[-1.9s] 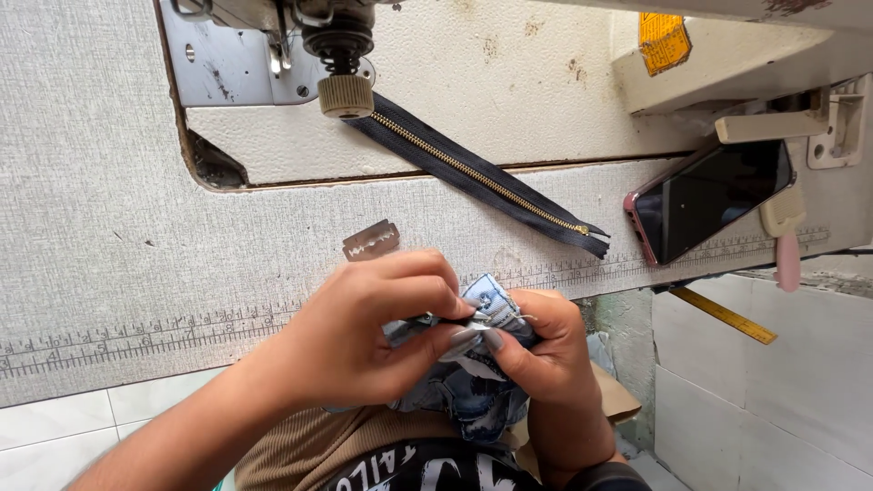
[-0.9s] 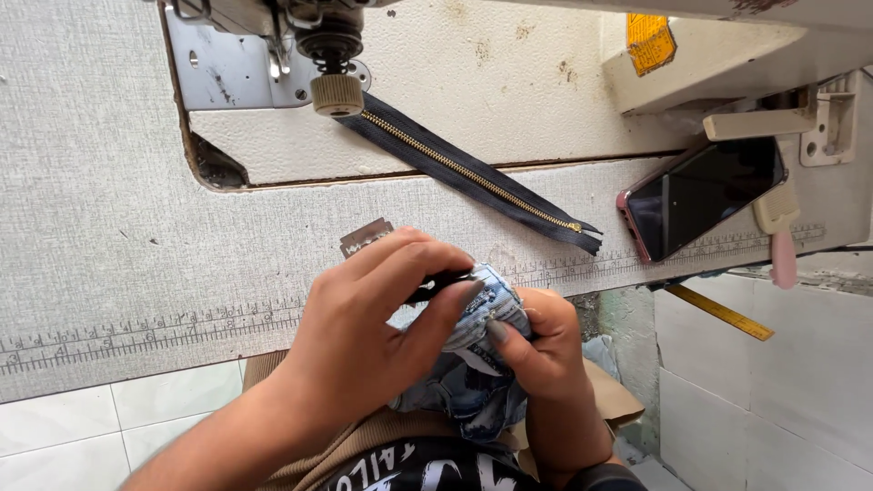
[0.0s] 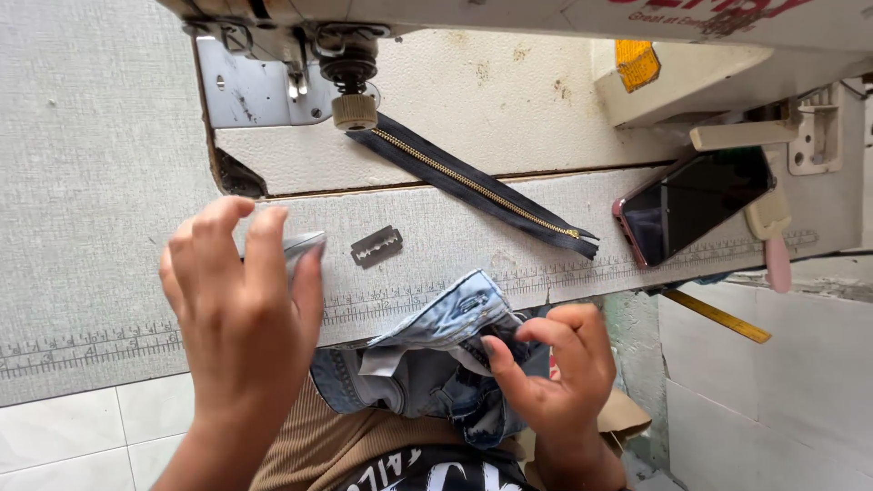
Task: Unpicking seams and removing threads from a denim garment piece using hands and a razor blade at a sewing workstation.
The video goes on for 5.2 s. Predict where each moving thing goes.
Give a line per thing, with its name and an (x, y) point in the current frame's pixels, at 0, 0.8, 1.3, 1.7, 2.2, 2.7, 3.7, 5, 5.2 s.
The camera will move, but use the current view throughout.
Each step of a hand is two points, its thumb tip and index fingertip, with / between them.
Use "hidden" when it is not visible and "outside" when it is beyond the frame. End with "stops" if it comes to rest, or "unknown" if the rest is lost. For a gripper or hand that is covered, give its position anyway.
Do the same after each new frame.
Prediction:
light blue denim garment: (436, 357) (472, 384) (459, 425) (407, 412) (423, 436) (447, 421) (451, 364) (437, 342) (438, 343)
black thread snips: (291, 247) (238, 244) stops
double-edge razor blade: (377, 245) (377, 245) (377, 245) (377, 245) (377, 245) (377, 245) hidden (438, 353) (440, 354)
frayed open navy zipper: hidden hidden (97, 470) outside outside stops
left hand: (315, 264)/(291, 232) (468, 411)/(443, 426) outside (134, 287)/(102, 235) (384, 461)/(398, 440) (452, 362)/(439, 346) (418, 328)/(423, 324) (425, 388)/(430, 355) (430, 395)/(431, 360)
right hand: (493, 337)/(520, 340) (495, 423)/(499, 390) (537, 464)/(558, 456) (461, 390)/(461, 395) (453, 431)/(447, 411) (490, 462)/(485, 419) (474, 346)/(466, 327) (464, 353)/(467, 317) (467, 353)/(453, 329)

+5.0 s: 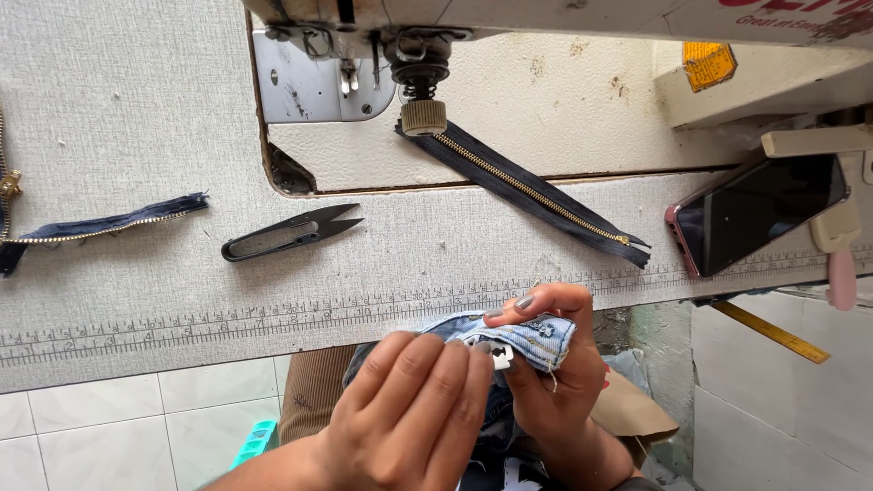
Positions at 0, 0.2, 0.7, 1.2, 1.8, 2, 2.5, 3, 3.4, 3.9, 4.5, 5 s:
light blue denim garment: (484, 341) (485, 342) (469, 345) (482, 364) (485, 375) (488, 377) (480, 361) (498, 368) (490, 369) (497, 377) (468, 373) (458, 369)
double-edge razor blade: (495, 355) (497, 356) (480, 365) (471, 362) (478, 360) (482, 359) (464, 366) (383, 239) stops
left hand: (483, 390)/(484, 355) (487, 397)/(484, 360) (473, 400)/(471, 368) (441, 386)/(456, 362) (460, 392)/(464, 366) (466, 390)/(470, 360) (448, 388)/(451, 354) (479, 355)/(478, 329) (480, 357)/(468, 346) (483, 351)/(483, 353) (418, 280)/(404, 279) (384, 251)/(372, 224)
right hand: (514, 354)/(515, 317) (517, 354)/(500, 328) (510, 362)/(489, 345) (507, 352)/(488, 331) (500, 355)/(478, 336) (503, 352)/(480, 333) (515, 352)/(504, 314) (506, 359)/(496, 340) (496, 358)/(507, 363) (501, 375)/(500, 364) (515, 360)/(522, 346) (503, 346)/(516, 346)

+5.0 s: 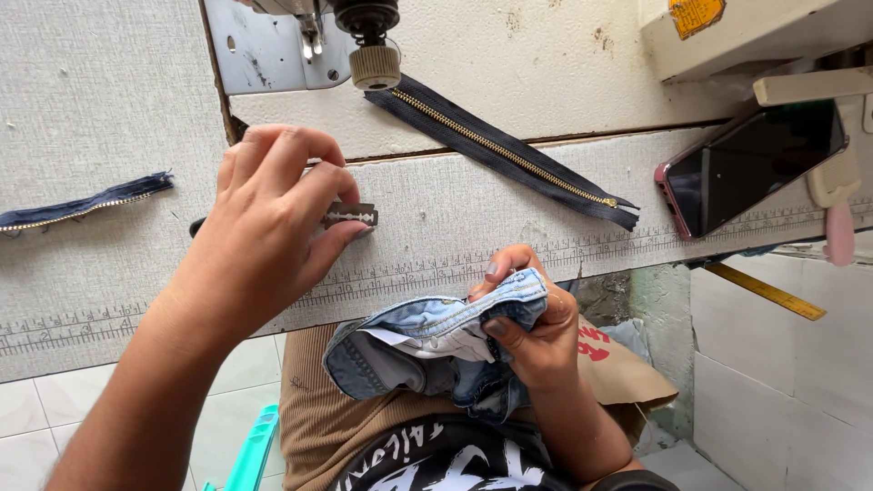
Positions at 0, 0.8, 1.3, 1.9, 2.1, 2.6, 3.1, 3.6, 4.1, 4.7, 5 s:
light blue denim garment: (443, 348) (470, 341) (469, 345) (479, 330) (478, 330) (477, 330) (478, 328) (480, 321) (457, 338) (482, 330) (480, 333)
double-edge razor blade: (351, 215) hidden hidden (465, 310) (465, 310) (465, 314) (464, 318) (435, 270) (411, 232) (402, 236) (402, 236)
left hand: (361, 232)/(346, 204) (451, 317)/(453, 295) (435, 337)/(454, 303) (458, 354)/(462, 317) (456, 354)/(462, 315) (457, 354)/(462, 317) (464, 349)/(466, 319) (470, 359)/(472, 317) (416, 239)/(410, 218) (471, 315)/(464, 307) (477, 314)/(457, 318)
right hand: (488, 322)/(501, 322) (472, 318)/(478, 304) (471, 319)/(481, 309) (468, 322)/(476, 315) (468, 323)/(477, 311) (472, 326)/(480, 312) (467, 332)/(474, 319) (472, 327)/(476, 313) (486, 312)/(502, 324) (486, 331)/(476, 317) (483, 336)/(476, 321)

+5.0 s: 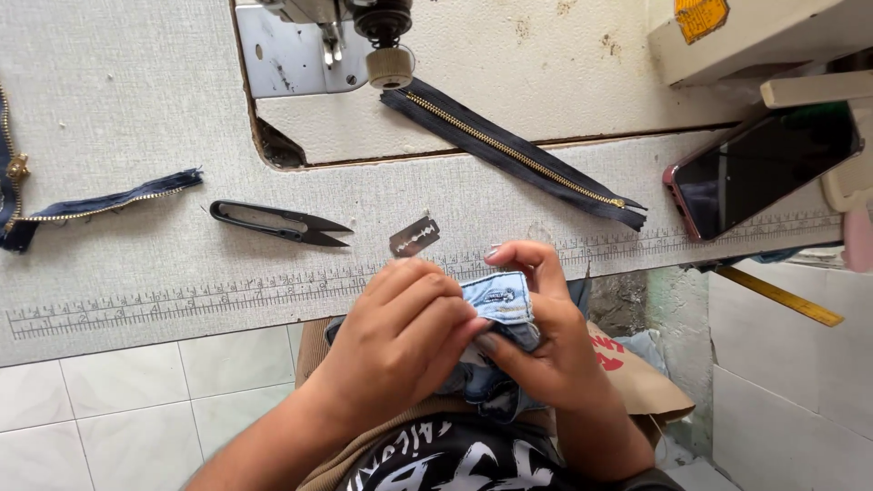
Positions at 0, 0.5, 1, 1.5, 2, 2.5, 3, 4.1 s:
light blue denim garment: (484, 334) (491, 368) (503, 365) (500, 381) (494, 387) (468, 351) (477, 344) (481, 333)
double-edge razor blade: (413, 236) (413, 236) (413, 236) (413, 236) (413, 236) (415, 241) hidden (486, 326)
left hand: (480, 315)/(462, 319) (511, 331)/(496, 334) (523, 315)/(511, 324) (500, 293)/(503, 312) (477, 319)/(495, 307) (411, 259)/(394, 241) (432, 277)/(427, 257) (470, 354)/(471, 336)
right hand: (488, 338)/(481, 323) (524, 359)/(514, 310) (536, 344)/(528, 307) (515, 341)/(511, 328) (521, 360)/(512, 328) (520, 331)/(511, 306) (521, 330)/(512, 310) (511, 332)/(502, 311)

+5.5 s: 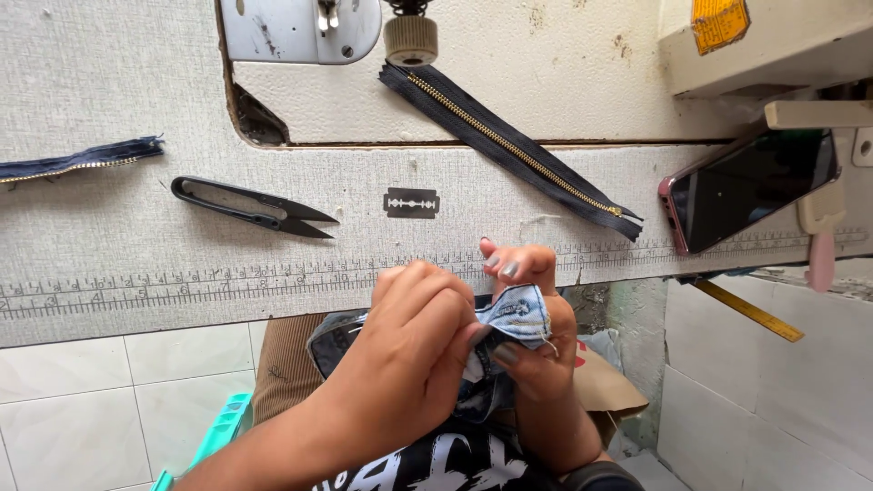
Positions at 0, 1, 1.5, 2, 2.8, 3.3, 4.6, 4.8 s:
light blue denim garment: (484, 348) (477, 346) (462, 335) (499, 332) (487, 314) (483, 314) (484, 350) (478, 345)
double-edge razor blade: (411, 203) (411, 203) (415, 207) (505, 322) (524, 327) (509, 332) (410, 224) (410, 224)
left hand: (477, 322)/(464, 337) (454, 276)/(474, 264) (409, 221)/(402, 197) (484, 316)/(484, 304) (516, 341)/(511, 317) (509, 339)/(493, 315) (493, 374)/(448, 392) (482, 371)/(442, 387)
right hand: (502, 348)/(503, 332) (547, 369)/(543, 346) (524, 352)/(538, 328) (524, 347)/(519, 327) (519, 325)/(512, 313) (514, 343)/(510, 314) (492, 365)/(520, 385) (481, 365)/(507, 373)

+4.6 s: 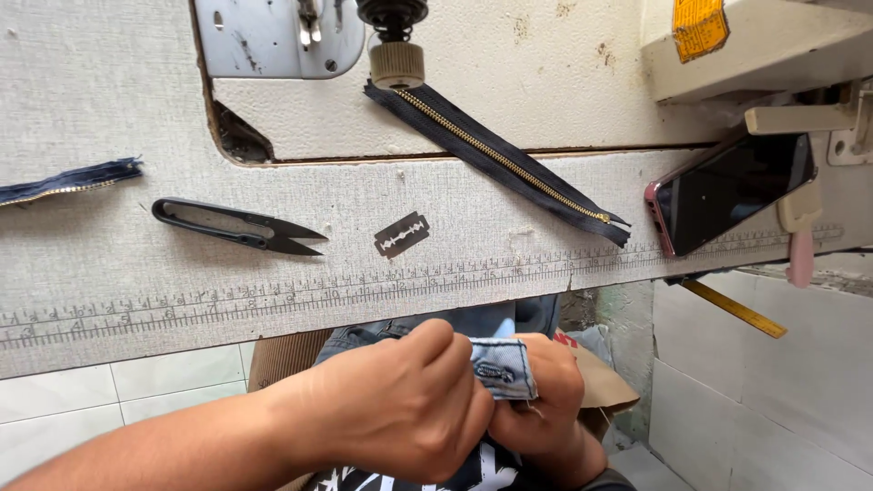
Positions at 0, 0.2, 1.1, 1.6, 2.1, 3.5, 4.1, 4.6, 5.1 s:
light blue denim garment: (477, 361) (472, 357) (446, 340) (439, 347) (436, 351) (427, 351) (431, 346) (451, 338) (457, 341)
black thread snips: (239, 226) (239, 226) (480, 381) (470, 382) (468, 381) (454, 380) (453, 382) (445, 374) (418, 379)
left hand: (487, 387)/(443, 406) (476, 384)/(437, 401) (448, 399)/(463, 361) (467, 403)/(454, 359) (464, 406)/(451, 365) (456, 401)/(435, 362) (455, 395)/(450, 379) (433, 360)/(446, 363) (428, 376)/(441, 345)
right hand: (486, 376)/(514, 394) (475, 375)/(501, 382) (490, 343)/(495, 341) (493, 359)/(490, 345) (492, 354)/(491, 357) (489, 361)/(494, 360) (489, 354)/(487, 365) (487, 351)/(488, 350) (483, 344)/(487, 336)

